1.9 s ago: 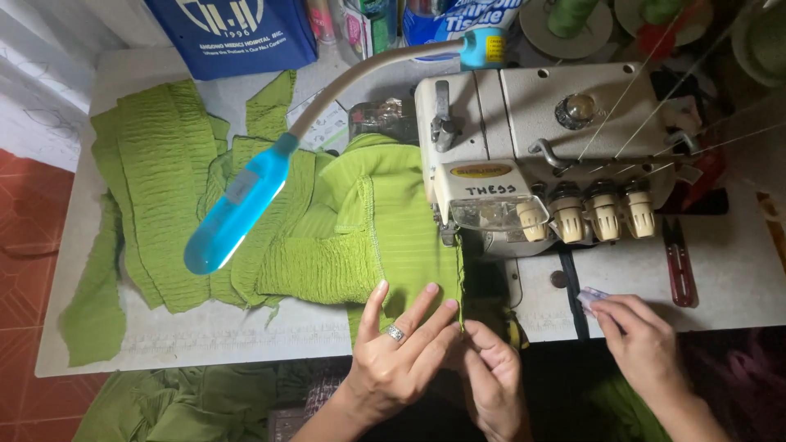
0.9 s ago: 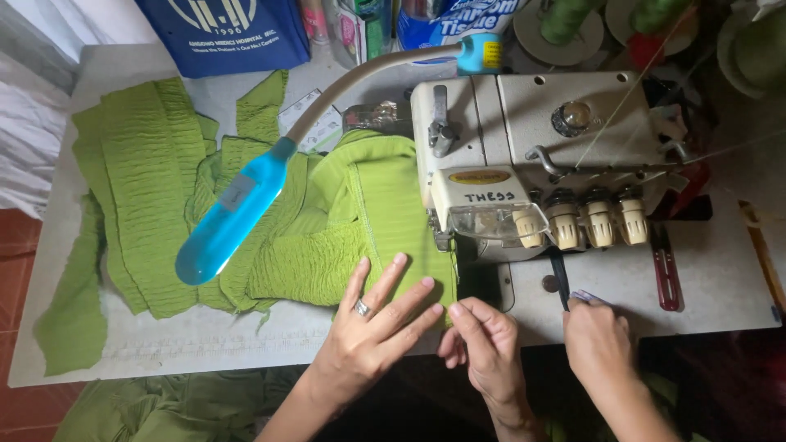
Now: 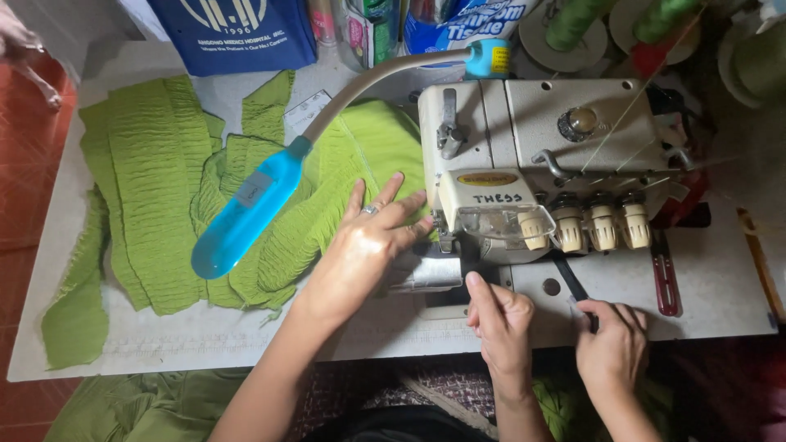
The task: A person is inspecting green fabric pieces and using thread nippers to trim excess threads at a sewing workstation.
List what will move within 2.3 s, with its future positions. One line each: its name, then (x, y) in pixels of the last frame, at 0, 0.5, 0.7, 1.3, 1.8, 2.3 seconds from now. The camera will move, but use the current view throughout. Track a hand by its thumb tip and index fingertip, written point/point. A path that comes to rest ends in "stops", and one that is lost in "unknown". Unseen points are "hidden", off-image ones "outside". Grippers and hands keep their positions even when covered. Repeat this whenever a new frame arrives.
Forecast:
green ribbed garment: (322, 203) (310, 209) (307, 217) (311, 225) (298, 229) (289, 254)
red thread nippers: (664, 275) (664, 275) (664, 275) (664, 275) (668, 270) (596, 327)
left hand: (404, 247)/(429, 219) (374, 231)/(402, 185) (354, 248)/(391, 195) (365, 249)/(397, 202) (359, 255)/(390, 205) (353, 286)/(374, 223)
right hand: (584, 315)/(579, 307) (580, 325)/(593, 298) (619, 361)/(660, 333) (409, 321)/(436, 357) (654, 279)/(674, 278) (598, 340)/(609, 315)

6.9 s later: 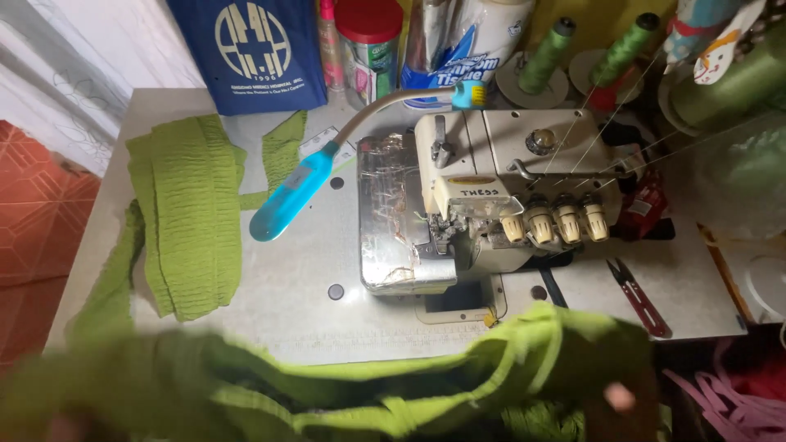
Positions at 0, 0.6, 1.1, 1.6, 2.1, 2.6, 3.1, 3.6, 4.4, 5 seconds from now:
green ribbed garment: (356, 387) (303, 304) (299, 295) (328, 286) (327, 283) (340, 283) (338, 282) (345, 283) (369, 302) (362, 302)
right hand: (595, 402)/(590, 357) (457, 337)/(463, 293) (418, 351)/(417, 335) (444, 302)/(464, 268) (446, 292)/(438, 267) (422, 354)/(431, 339) (400, 342)/(382, 333) (376, 344)/(369, 335) (454, 306)/(456, 313) (444, 312)/(450, 322)

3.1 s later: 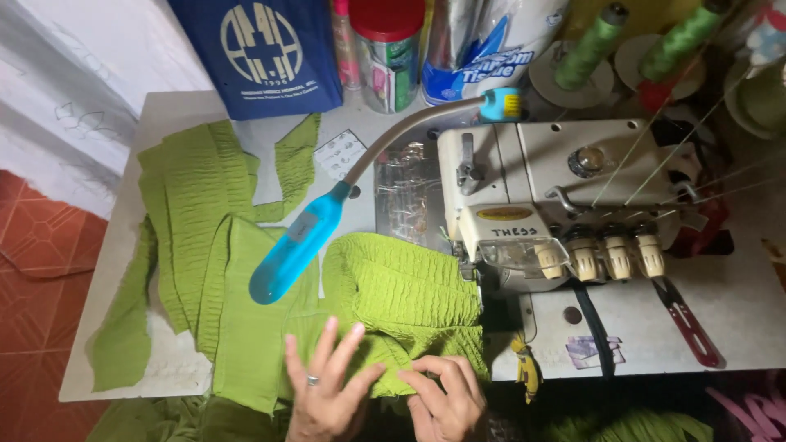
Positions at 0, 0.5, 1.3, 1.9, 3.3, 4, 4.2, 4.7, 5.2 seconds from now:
green ribbed garment: (350, 313) (357, 319) (383, 336) (376, 332) (360, 318) (372, 343) (379, 325) (375, 331) (376, 333)
left hand: (374, 376)/(382, 362) (327, 356)/(347, 348) (380, 266)/(413, 277) (408, 290)/(415, 274) (463, 317)/(464, 289) (425, 253)/(433, 240) (435, 228)/(440, 218) (425, 223)/(431, 229) (423, 214)/(427, 214)
right hand: (417, 381)/(397, 372) (391, 386)/(384, 375) (476, 339)/(479, 345) (465, 341)/(471, 351) (457, 352)/(462, 353) (471, 344)/(474, 353) (469, 345)/(466, 340) (469, 341)/(473, 353) (472, 340)/(478, 356)

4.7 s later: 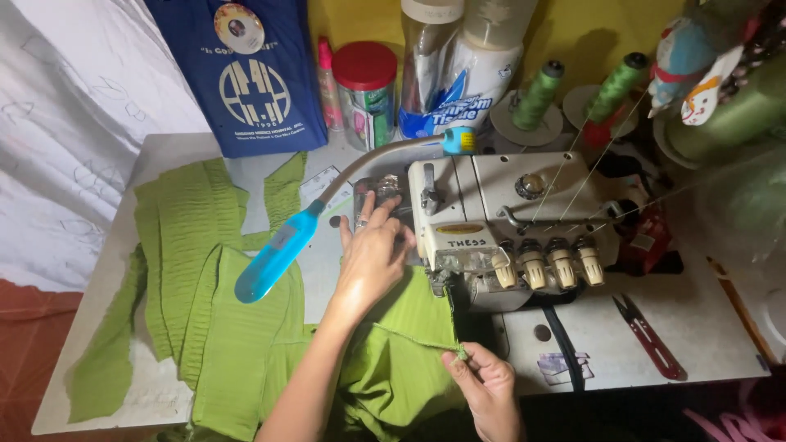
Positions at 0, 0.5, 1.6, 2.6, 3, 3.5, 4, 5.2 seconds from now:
green ribbed garment: (356, 350) (356, 350) (340, 332) (355, 327) (342, 310) (352, 314) (354, 311) (343, 302)
left hand: (401, 246)/(406, 252) (398, 237)/(402, 238) (437, 340)/(445, 301) (259, 362)/(252, 355) (303, 350)/(250, 291) (409, 400)/(407, 395) (422, 400)/(424, 388) outside
right hand: (445, 358)/(449, 370) (448, 357)/(454, 372) (451, 353)/(440, 352) (431, 380)/(428, 353) (423, 390)/(431, 374) (425, 420)/(420, 386) (421, 422)/(421, 387) outside

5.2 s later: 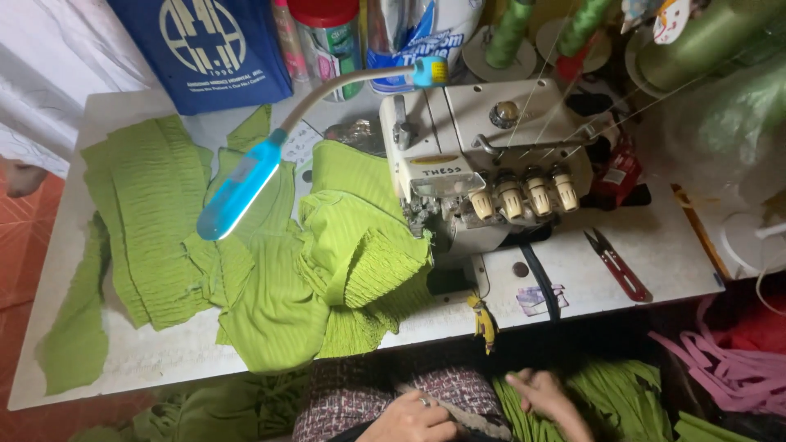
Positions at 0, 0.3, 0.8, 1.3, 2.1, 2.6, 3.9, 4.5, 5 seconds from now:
green ribbed garment: (325, 258) (325, 258) (325, 258) (325, 258) (325, 258) (325, 258) (330, 259) (327, 257) (331, 242)
long green fabric strap: hidden hidden hidden (477, 375) (302, 268) (287, 270) (285, 258) (281, 258) (252, 252)
left hand: (467, 441)/(444, 436) (432, 393)/(428, 393) (434, 396)/(436, 396) (307, 420)/(326, 414) (402, 320)/(393, 279) (407, 312)/(445, 331) (419, 330)/(402, 334) (418, 323)/(398, 335) (366, 251)/(352, 257)
right hand: (507, 376)/(518, 399) (546, 392)/(545, 396) unknown

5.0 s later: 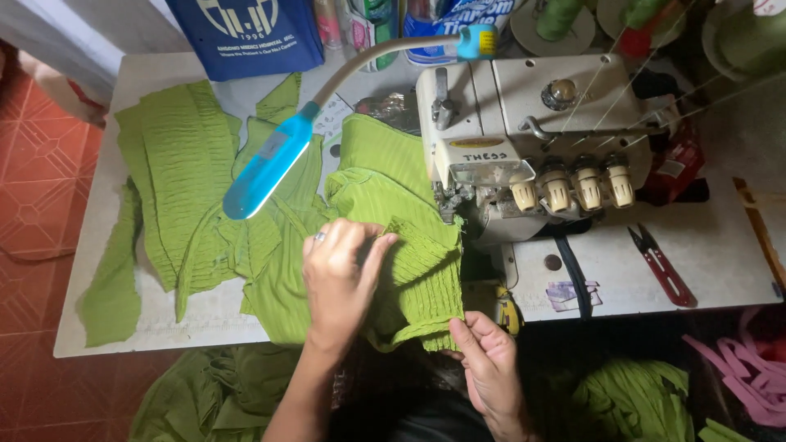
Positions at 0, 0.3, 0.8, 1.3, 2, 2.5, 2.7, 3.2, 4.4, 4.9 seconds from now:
green ribbed garment: (356, 221) (365, 242) (362, 239) (357, 236) (344, 210) (333, 195) (327, 197) (312, 210) (298, 238) (373, 299)
red thread nippers: (662, 266) (662, 266) (662, 266) (662, 266) (662, 266) (662, 266) (650, 256) (647, 272) (647, 253) (646, 250)
long green fabric strap: (276, 227) (300, 234) (306, 237) (299, 222) (219, 222) (207, 223) (206, 221) (216, 208) (211, 212) (248, 235)
left hand: (394, 237)/(378, 241) (448, 348)/(458, 342) (459, 360)/(456, 346) (429, 343)/(444, 324) (408, 261)/(437, 250) (389, 230)/(431, 211) (385, 224)/(428, 193) (369, 196)/(390, 156) (390, 289)/(324, 236) unknown
right hand: (453, 325)/(446, 323) (450, 338)/(448, 322) (454, 338)/(451, 333) (455, 322)/(443, 310) (449, 248)/(452, 282) (564, 248)/(543, 274) (642, 259)/(642, 265) (667, 286)/(664, 275) (643, 262)/(658, 255) (458, 347)/(439, 296)

